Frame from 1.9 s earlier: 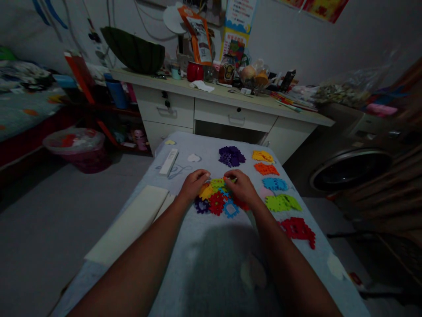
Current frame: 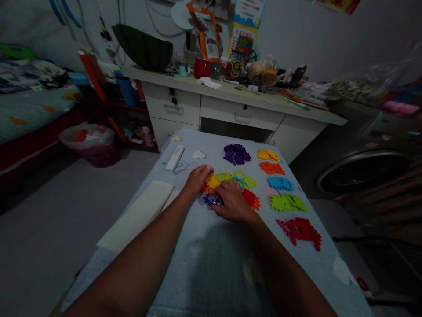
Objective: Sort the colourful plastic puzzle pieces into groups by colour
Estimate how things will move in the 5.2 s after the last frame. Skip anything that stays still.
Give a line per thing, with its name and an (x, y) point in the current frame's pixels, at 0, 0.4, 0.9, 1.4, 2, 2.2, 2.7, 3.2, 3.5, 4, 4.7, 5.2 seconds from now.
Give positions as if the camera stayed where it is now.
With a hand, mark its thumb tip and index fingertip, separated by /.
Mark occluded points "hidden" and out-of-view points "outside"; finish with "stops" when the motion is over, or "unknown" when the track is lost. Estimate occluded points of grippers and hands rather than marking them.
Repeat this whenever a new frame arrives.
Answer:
purple puzzle piece: (213, 199) (219, 195) (238, 155) (233, 150) (236, 150) hidden hidden hidden hidden hidden hidden hidden
purple square frame piece: (208, 201) (208, 201) (208, 201) (208, 201) (208, 201) (208, 201) (209, 200) (227, 183) (235, 167) (236, 153) (233, 155) hidden
left hand: (211, 167)/(213, 172) (211, 167)/(214, 173) (212, 168)/(214, 174) (212, 169)/(214, 174) (212, 168)/(214, 174) (212, 169)/(214, 174) (213, 170)/(214, 175) (214, 173)/(217, 168) (218, 183)/(221, 177) (219, 183)/(219, 186) (219, 179)/(218, 182) (219, 183)/(220, 181)
right hand: (212, 206)/(215, 195) (216, 199)/(216, 196) (242, 157)/(241, 154) (240, 151)/(236, 148) (243, 159)/(239, 154) (235, 171)/(231, 169) (212, 209)/(213, 206) (234, 181)/(231, 184) (241, 167)/(241, 169) (241, 149)/(240, 151) (245, 160)/(242, 161) (238, 183)/(236, 176)

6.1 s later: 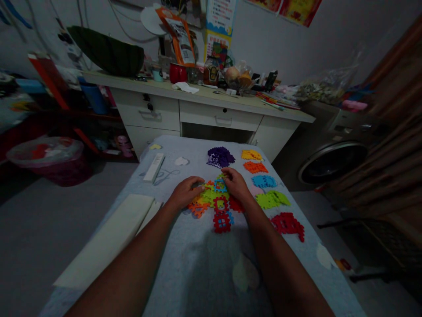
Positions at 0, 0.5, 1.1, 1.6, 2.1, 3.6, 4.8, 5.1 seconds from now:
green square frame piece: hidden hidden (226, 185) (246, 184) (269, 196) hidden hidden hidden
red gear puzzle piece: (235, 203) (235, 203) (235, 203) (235, 203) (235, 203) (231, 196) (244, 195) (284, 214)
left hand: (204, 187)/(205, 183) (204, 187)/(205, 184) (205, 188)/(205, 184) (205, 189)/(204, 185) (206, 189)/(204, 185) (196, 181)/(197, 184) (220, 240)/(214, 205) (219, 237)/(215, 209)
right hand: (225, 179)/(221, 171) (221, 181)/(220, 176) (222, 187)/(222, 183) (249, 181)/(249, 178) (274, 194)/(270, 192) (229, 203)/(230, 189) (248, 193)/(246, 188) (284, 205)/(282, 202)

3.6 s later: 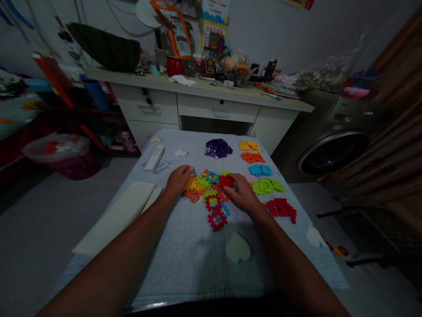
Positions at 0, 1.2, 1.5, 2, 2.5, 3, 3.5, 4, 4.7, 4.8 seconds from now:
red gear puzzle piece: (226, 182) (239, 181) (275, 198) (281, 206) (277, 206) hidden hidden hidden hidden hidden
green puzzle piece: (225, 174) (225, 174) (225, 174) (225, 174) (225, 174) (225, 180) (236, 175) (256, 183) (251, 186) hidden
left hand: (193, 168)/(194, 173) (215, 221)/(211, 191) (215, 218)/(212, 194) (210, 212)/(209, 193) (208, 207)/(207, 192) (194, 188)/(193, 182) stops
right hand: (224, 188)/(225, 176) (242, 179)/(240, 175) (276, 189)/(274, 187) (287, 200)/(284, 200) (278, 192)/(278, 191) (232, 186)/(225, 176) (240, 175)/(236, 173) (259, 179)/(256, 176) (251, 180)/(251, 175) (242, 180)/(241, 176)

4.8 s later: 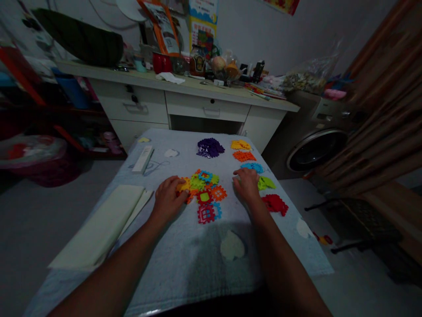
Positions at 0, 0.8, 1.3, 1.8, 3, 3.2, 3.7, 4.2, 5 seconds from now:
blue square frame piece: (206, 177) (211, 176) (243, 166) (243, 167) (254, 167) hidden hidden hidden hidden
green gear puzzle piece: (214, 180) (214, 180) (214, 180) (214, 180) (232, 173) (253, 174) (264, 179) (260, 178) hidden
right hand: (235, 178)/(233, 174) (214, 183)/(210, 177) (248, 169)/(244, 167) (247, 173)/(244, 168) (236, 179)/(230, 166) (255, 180)/(252, 169) (263, 183)/(266, 178) (256, 176)/(259, 171) (201, 191)/(199, 182)

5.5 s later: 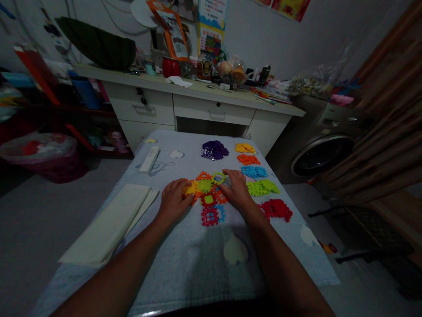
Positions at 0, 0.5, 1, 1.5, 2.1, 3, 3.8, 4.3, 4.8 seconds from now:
green square frame piece: (218, 179) (256, 181) (259, 187) hidden hidden hidden hidden hidden hidden
green gear puzzle piece: (205, 186) (205, 186) (205, 186) (205, 186) (204, 186) (222, 179) (223, 184) (259, 184) (258, 187)
right hand: (220, 185)/(221, 171) (259, 185)/(255, 176) (265, 190)/(258, 182) (222, 189)/(221, 181) (207, 194)/(206, 184) (230, 183)/(222, 178) (223, 192)/(222, 180) (261, 190)/(257, 177) (266, 193)/(257, 179)

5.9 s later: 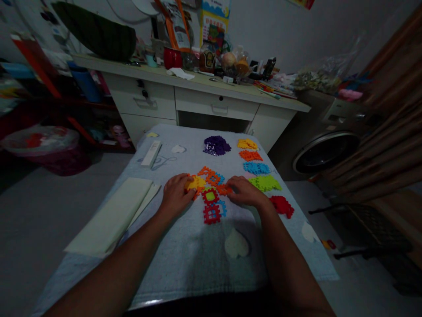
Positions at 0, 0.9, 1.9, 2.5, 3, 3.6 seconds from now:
orange square puzzle piece: (224, 189) (225, 183) (255, 155) (246, 154) (251, 154) (251, 154)
orange square frame piece: (213, 179) (213, 179) (213, 179) (213, 179) (217, 174) (223, 170)
left hand: (193, 189)/(193, 181) (212, 217)/(207, 185) (212, 209)/(215, 191) (211, 203)/(214, 189) (192, 185)/(191, 176) (193, 186)/(192, 177)
right hand: (229, 194)/(224, 189) (225, 191)/(224, 179) (258, 155)/(262, 155) (247, 153)/(246, 150) (216, 179)/(217, 170) (226, 170)/(222, 167)

